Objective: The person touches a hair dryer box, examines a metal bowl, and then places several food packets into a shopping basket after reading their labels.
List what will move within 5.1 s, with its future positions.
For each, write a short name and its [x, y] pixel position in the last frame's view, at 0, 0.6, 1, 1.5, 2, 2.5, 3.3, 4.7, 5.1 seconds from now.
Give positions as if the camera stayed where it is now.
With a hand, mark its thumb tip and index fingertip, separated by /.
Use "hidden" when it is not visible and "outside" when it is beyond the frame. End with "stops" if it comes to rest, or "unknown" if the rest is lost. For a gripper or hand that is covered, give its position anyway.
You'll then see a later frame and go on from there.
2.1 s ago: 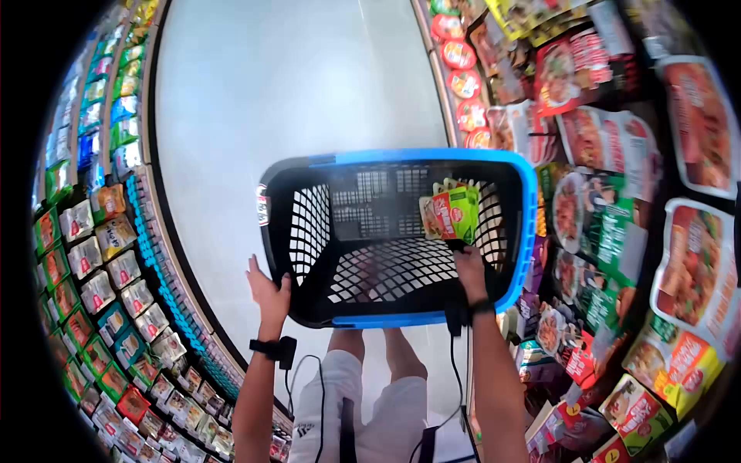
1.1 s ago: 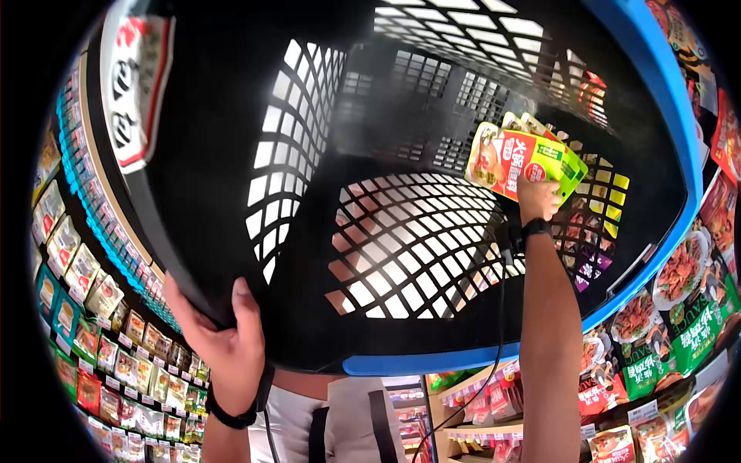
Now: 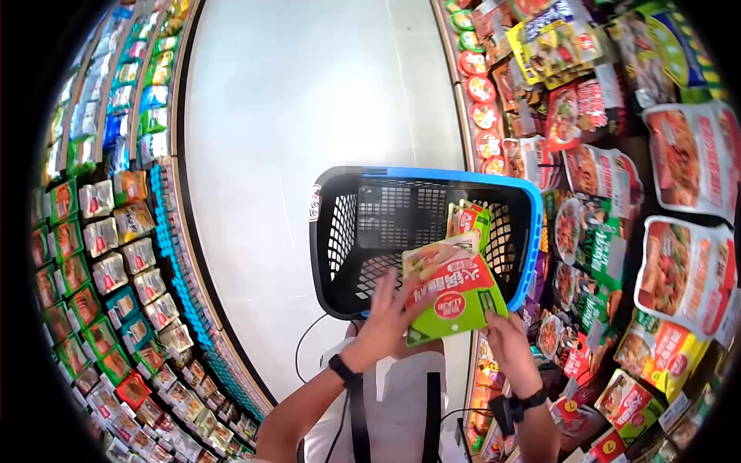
green and red hot pot dipping sauce packet: [452, 289] outside outside [582, 453] [571, 432] [595, 435] [613, 409] hidden hidden
left hand: [409, 329]/[418, 291] outside outside outside/[576, 456] [560, 447]/[571, 432] [585, 451]/[598, 439] [610, 414]/[625, 402] [299, 274]/[297, 274] [297, 278]/[289, 278]
right hand: [492, 311]/[484, 310] outside outside outside [573, 449]/[577, 438] [592, 452]/[595, 441] [612, 428]/[615, 419] [453, 232]/[459, 223] [466, 228]/[468, 224]

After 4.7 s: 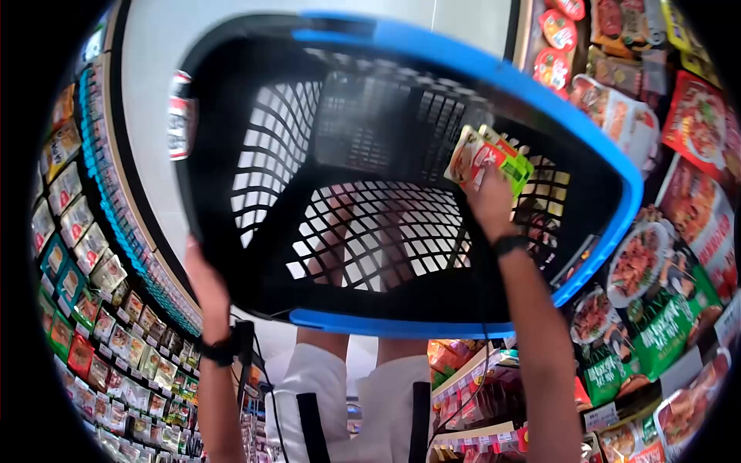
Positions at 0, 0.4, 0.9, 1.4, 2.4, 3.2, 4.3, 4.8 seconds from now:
green and red hot pot dipping sauce packet: [486, 166] [478, 181] hidden hidden outside outside outside outside
left hand: [187, 239]/[194, 228] [187, 243]/[183, 233] outside unknown
right hand: [470, 182]/[484, 170] [489, 178]/[493, 172] outside unknown

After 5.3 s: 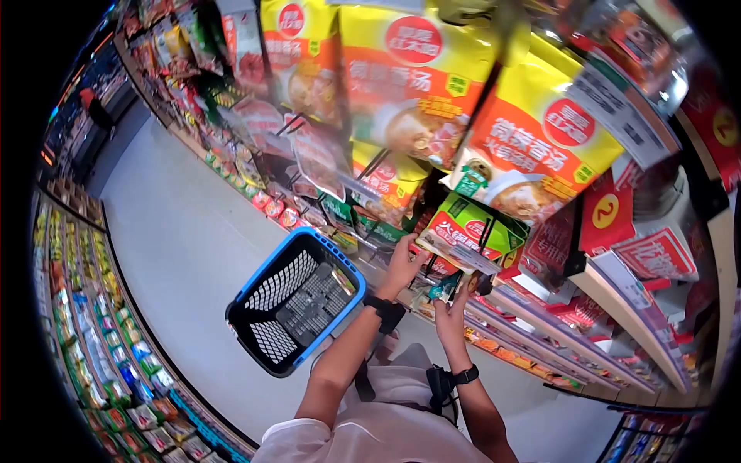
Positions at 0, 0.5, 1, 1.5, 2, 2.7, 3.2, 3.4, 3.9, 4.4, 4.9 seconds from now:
green and red hot pot dipping sauce packet: [344, 281] [344, 281] [343, 277] [255, 282] [382, 330] [393, 379] [373, 365] [377, 361] [420, 337] [439, 279] [440, 275]
left hand: [426, 251]/[419, 240] [263, 344]/[252, 337] [255, 349]/[246, 344] [259, 301]/[236, 285] [347, 335]/[351, 321] [417, 417]/[430, 446] [395, 396]/[411, 427] [398, 391]/[417, 422] [384, 330]/[386, 332] [407, 279]/[410, 279] [413, 274]/[413, 269]
right hand: [438, 299]/[468, 280] [331, 294]/[336, 290] [354, 291]/[360, 295] [275, 292]/[276, 289] [416, 342]/[423, 325] outside/[450, 461] [464, 450]/[465, 449] [487, 427]/[470, 432] [457, 354]/[447, 340] [473, 301]/[476, 284] [475, 289]/[477, 275]

